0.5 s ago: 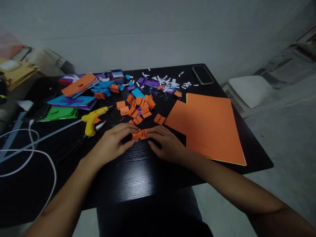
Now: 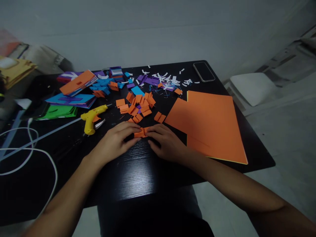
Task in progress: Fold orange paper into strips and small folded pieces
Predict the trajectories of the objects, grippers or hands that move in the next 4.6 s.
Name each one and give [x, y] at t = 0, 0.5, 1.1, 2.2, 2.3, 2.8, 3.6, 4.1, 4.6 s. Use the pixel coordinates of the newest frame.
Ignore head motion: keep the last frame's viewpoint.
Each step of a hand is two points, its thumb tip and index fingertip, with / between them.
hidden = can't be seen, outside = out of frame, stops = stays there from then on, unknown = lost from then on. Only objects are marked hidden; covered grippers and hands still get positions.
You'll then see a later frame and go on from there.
left hand: [140, 138]/[143, 132] [140, 138]/[144, 134] [141, 137]/[144, 134] [142, 137]/[144, 134] [142, 137]/[145, 134] [142, 137]/[145, 133] [140, 137]/[143, 131] [138, 137]/[145, 125] [138, 134]/[139, 132]
right hand: [150, 140]/[143, 138] [150, 140]/[142, 137] [150, 140]/[143, 138] [151, 140]/[144, 139] [151, 140]/[144, 138] [151, 140]/[143, 139] [151, 141]/[144, 140] [144, 138]/[141, 127] [140, 135]/[142, 133]

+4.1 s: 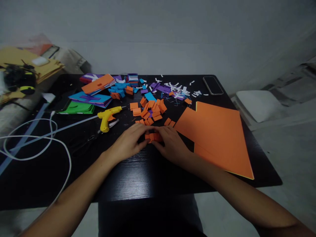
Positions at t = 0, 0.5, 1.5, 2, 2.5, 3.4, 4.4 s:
yellow hot glue gun: [107, 117] [107, 117] [107, 117] [107, 117] [107, 117] [105, 115] [126, 120]
left hand: [148, 139]/[156, 128] [149, 136]/[150, 135] [151, 134]/[147, 140] [151, 135]/[147, 140] [153, 137]/[150, 140] [114, 114]/[103, 124] [134, 128]/[128, 131]
right hand: [153, 141]/[151, 130] [151, 137]/[152, 135] [153, 135]/[154, 137] [151, 138]/[152, 137] [152, 140]/[154, 134] [158, 135]/[159, 134] [162, 144]/[156, 141]

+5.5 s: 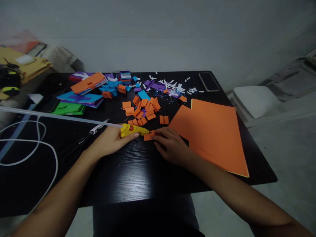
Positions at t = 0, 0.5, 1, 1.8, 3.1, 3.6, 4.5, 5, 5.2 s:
yellow hot glue gun: [131, 130] [127, 130] [129, 131] [133, 133] [122, 131] [99, 110] [96, 114] [98, 117] [98, 117]
small folded orange paper piece: [164, 120] [164, 120] [164, 120] [164, 120] [164, 120] [164, 120] [163, 122] [159, 125] [157, 130]
left hand: [138, 135]/[141, 131] [132, 135]/[132, 136] unknown
right hand: [156, 142]/[150, 139] [156, 141]/[151, 138] [157, 141]/[151, 138] [158, 139]/[151, 138] [158, 139]/[152, 138] [159, 137]/[154, 137] [166, 126]/[163, 122] [162, 130]/[162, 124] [158, 137]/[158, 130]

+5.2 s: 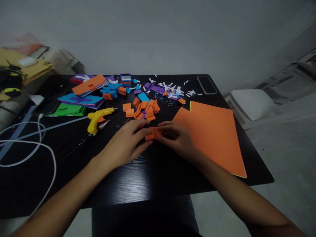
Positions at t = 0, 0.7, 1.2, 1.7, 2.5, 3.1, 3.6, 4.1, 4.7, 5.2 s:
small folded orange paper piece: [157, 132] [154, 132] [160, 133] [145, 130] [149, 135] [150, 135] hidden hidden hidden hidden
left hand: [149, 141]/[153, 133] [153, 140]/[154, 137] [155, 145]/[160, 138] [147, 136]/[146, 129] [150, 139]/[151, 133] [151, 140]/[152, 135] [150, 139]/[152, 137] [150, 140]/[152, 137] [150, 140]/[153, 131] [152, 138]/[151, 137]
right hand: [157, 138]/[157, 131] [157, 138]/[161, 134] [156, 138]/[161, 128] [160, 134]/[158, 131] [157, 139]/[152, 140] [157, 139]/[153, 140] [157, 139]/[153, 139] [157, 139]/[153, 141] [158, 139]/[155, 132] [156, 140]/[154, 137]

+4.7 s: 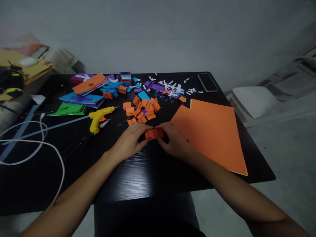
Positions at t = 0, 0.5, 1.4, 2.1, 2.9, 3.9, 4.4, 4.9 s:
orange folded paper strip: [154, 134] [154, 135] [153, 139] [152, 139] [153, 140] [153, 143] [154, 143] [155, 136]
left hand: [151, 138]/[153, 129] [152, 137]/[151, 135] [152, 137]/[152, 134] [151, 137]/[154, 134] [152, 136]/[152, 135] [154, 136]/[151, 139] [154, 136]/[148, 143] [155, 137]/[151, 138]
right hand: [159, 137]/[155, 130] [156, 138]/[154, 135] [156, 138]/[154, 136] [155, 137]/[154, 132] [156, 136]/[155, 131] [155, 136]/[155, 136] [155, 134]/[156, 137] [158, 131]/[160, 130]

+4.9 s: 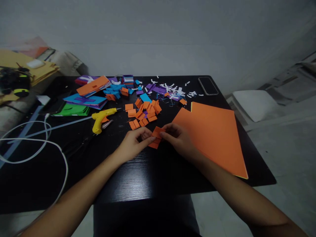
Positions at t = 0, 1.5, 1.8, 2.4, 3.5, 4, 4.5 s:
orange folded paper strip: [156, 138] [157, 135] [158, 134] [157, 134] [167, 124] [181, 115] [180, 115]
left hand: [156, 139]/[152, 139] [153, 134]/[153, 135] [153, 134]/[153, 132] [154, 137]/[154, 135] [150, 134]/[151, 135] [132, 123]/[133, 132] [135, 120]/[135, 117]
right hand: [159, 133]/[161, 131] [157, 137]/[160, 130] [157, 138]/[160, 131] [155, 138]/[157, 135] [165, 125]/[168, 124] [180, 114]/[184, 117] [177, 116]/[181, 112]

